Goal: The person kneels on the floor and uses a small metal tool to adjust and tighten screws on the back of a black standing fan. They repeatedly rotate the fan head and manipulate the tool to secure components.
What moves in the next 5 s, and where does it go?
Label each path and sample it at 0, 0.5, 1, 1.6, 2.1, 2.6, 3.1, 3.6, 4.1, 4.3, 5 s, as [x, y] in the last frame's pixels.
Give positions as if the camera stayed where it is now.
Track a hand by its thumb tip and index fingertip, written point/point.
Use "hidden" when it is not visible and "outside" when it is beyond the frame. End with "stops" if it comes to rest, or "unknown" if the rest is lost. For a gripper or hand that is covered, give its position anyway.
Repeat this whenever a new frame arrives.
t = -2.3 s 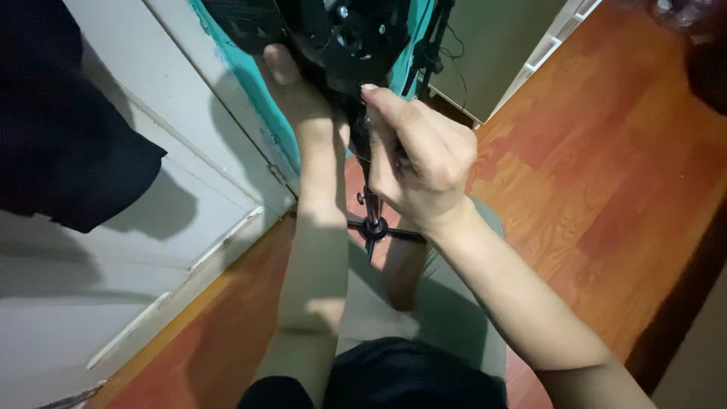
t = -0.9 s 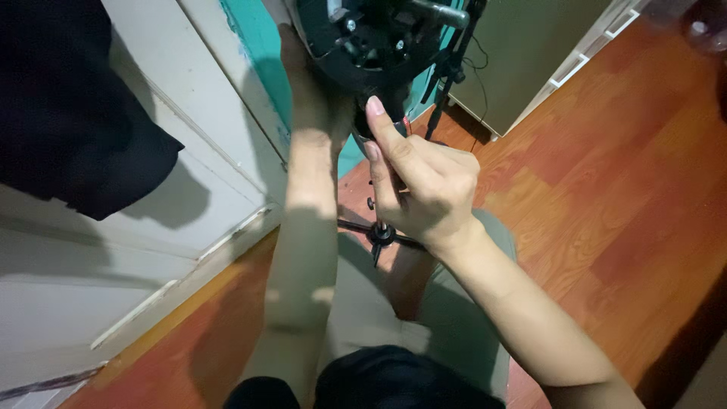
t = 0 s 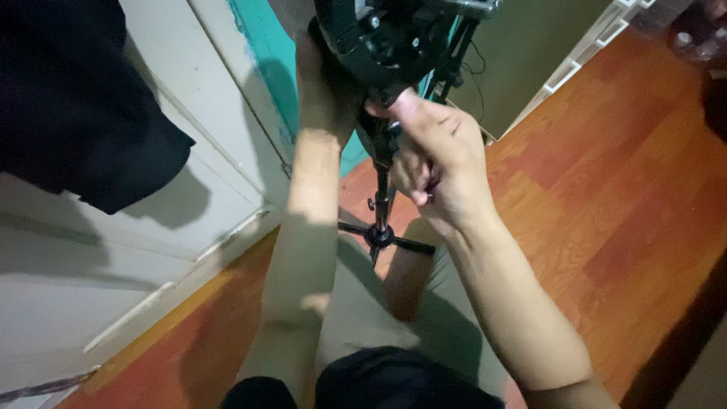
black standing fan: [377, 131] [366, 129] [368, 130] [366, 135] [372, 137] [385, 128] [385, 128] [407, 110] [415, 99] [419, 101] [407, 120]
thin flat metal tool: hidden hidden hidden hidden hidden hidden hidden hidden [380, 117] [385, 114] [377, 164]
metal nail clipper: [432, 182] [423, 171] [429, 168] [424, 172] [427, 187] [438, 195] [488, 120] [489, 44] [498, 12] [508, 14] [499, 23]
left hand: [294, 49]/[350, 13] [283, 33]/[336, 12] [285, 23]/outside [285, 36]/[335, 2] [284, 39]/[350, 1] [248, 73]/[289, 73] [311, 150]/[330, 155] [429, 98]/[373, 126] [432, 68]/[394, 106] [439, 65]/[398, 104] [397, 96]/[394, 148]
right hand: [410, 101]/[378, 124] [409, 85]/[380, 123] [411, 85]/[382, 123] [407, 86]/[374, 131] [422, 109]/[380, 134] [436, 157]/[414, 148] [505, 57]/[492, 49] [444, 72]/[454, 43] [446, 44]/[463, 32] [460, 33]/[468, 25] [457, 51]/[450, 33]

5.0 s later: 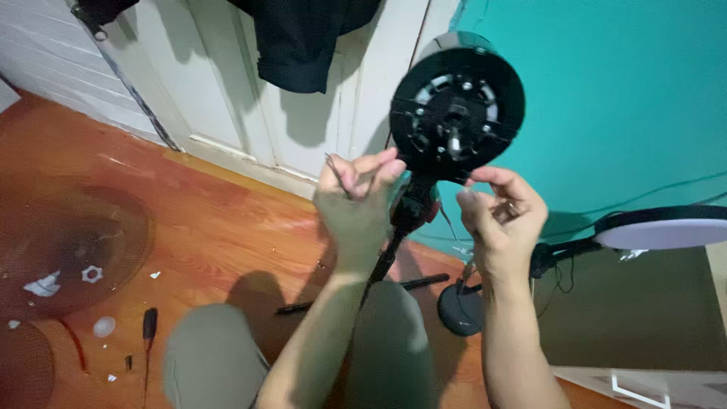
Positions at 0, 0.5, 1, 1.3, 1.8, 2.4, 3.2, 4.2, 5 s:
thin flat metal tool: [338, 176] [326, 155] [329, 126] [318, 113] [321, 125] [290, 120] [331, 149] hidden hidden
metal nail clipper: [507, 210] [485, 212] [504, 206] [515, 190] [493, 198] [494, 219] [428, 259] hidden hidden
left hand: [394, 165]/[358, 183] [385, 171]/[341, 170] [373, 154]/[333, 145] [378, 126]/[334, 129] [372, 113]/[355, 134] [333, 124]/[315, 140] [369, 163]/[345, 162] [372, 147]/[386, 146] [403, 183]/[412, 164]
right hand: [463, 192]/[473, 180] [440, 187]/[465, 195] [459, 176]/[479, 166] [477, 151]/[497, 141] [468, 152]/[487, 145] [475, 174]/[484, 177] [438, 229]/[434, 209] [384, 195]/[414, 196] [400, 195]/[420, 191]

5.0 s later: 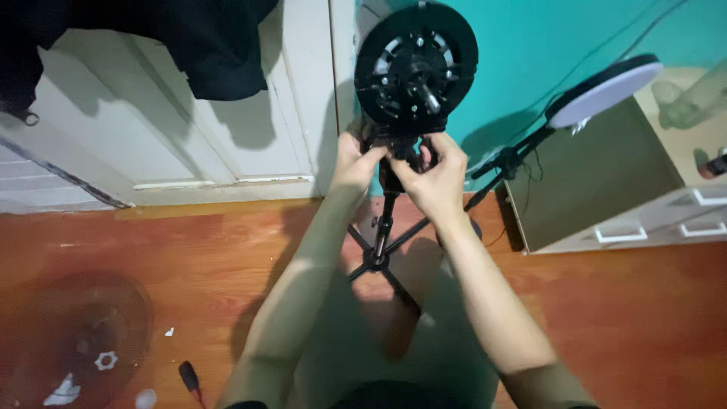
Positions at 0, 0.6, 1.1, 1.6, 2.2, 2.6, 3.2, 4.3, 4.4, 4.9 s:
black standing fan: [398, 157] [414, 160] [389, 171] [356, 177] [364, 180] [377, 170] [365, 156] stops
thin flat metal tool: hidden hidden [334, 111] hidden hidden hidden [340, 127] [332, 110] [333, 108] [362, 126]
metal nail clipper: hidden hidden hidden hidden hidden hidden [391, 209] [406, 179] [406, 177] hidden
left hand: [385, 142]/[387, 120] [334, 105]/[354, 108] [330, 110]/[348, 118] [355, 135]/[367, 127] [354, 125]/[370, 112] [365, 115]/[376, 107] [340, 139]/[340, 129] [342, 113]/[333, 105] [340, 117]/[329, 97] [353, 124]/[352, 120]
right hand: [394, 153]/[411, 141] [394, 155]/[409, 133] [390, 162]/[416, 169] [358, 168]/[371, 156] [362, 167]/[377, 151] [385, 156]/[401, 145] [393, 183]/[412, 172] [384, 144]/[426, 118] [386, 142]/[424, 119] [386, 143]/[452, 108]

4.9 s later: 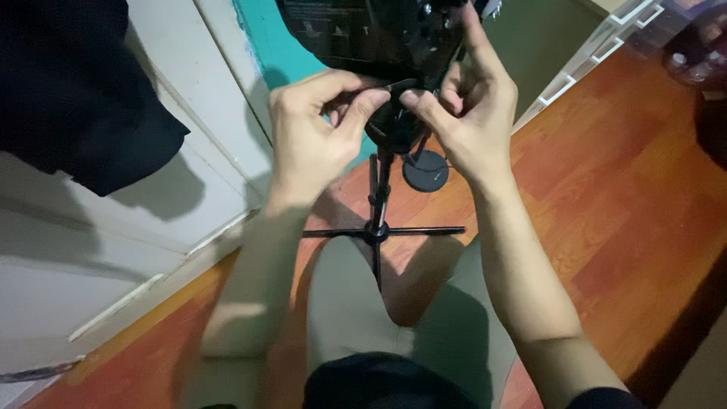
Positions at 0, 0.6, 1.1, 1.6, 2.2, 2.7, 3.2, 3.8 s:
thin flat metal tool: [386, 89] [386, 81] [400, 83] [377, 75] [373, 75] [380, 77] [379, 79] [382, 87]
metal nail clipper: hidden hidden hidden [446, 136] [453, 123] [479, 109] [448, 127] [446, 129]
left hand: [376, 92]/[368, 89] [380, 77]/[374, 87] [394, 79]/[384, 87] [371, 81]/[369, 83] [365, 74]/[361, 77] [370, 77]/[360, 81] [370, 79]/[367, 88] [374, 77]/[369, 92]
right hand: [406, 96]/[467, 12] [410, 82]/outside [402, 80]/outside [452, 90]/[457, 33] [437, 82]/[429, 92] [436, 73]/[427, 84] [433, 84]/[447, 39] [422, 88]/[410, 22]

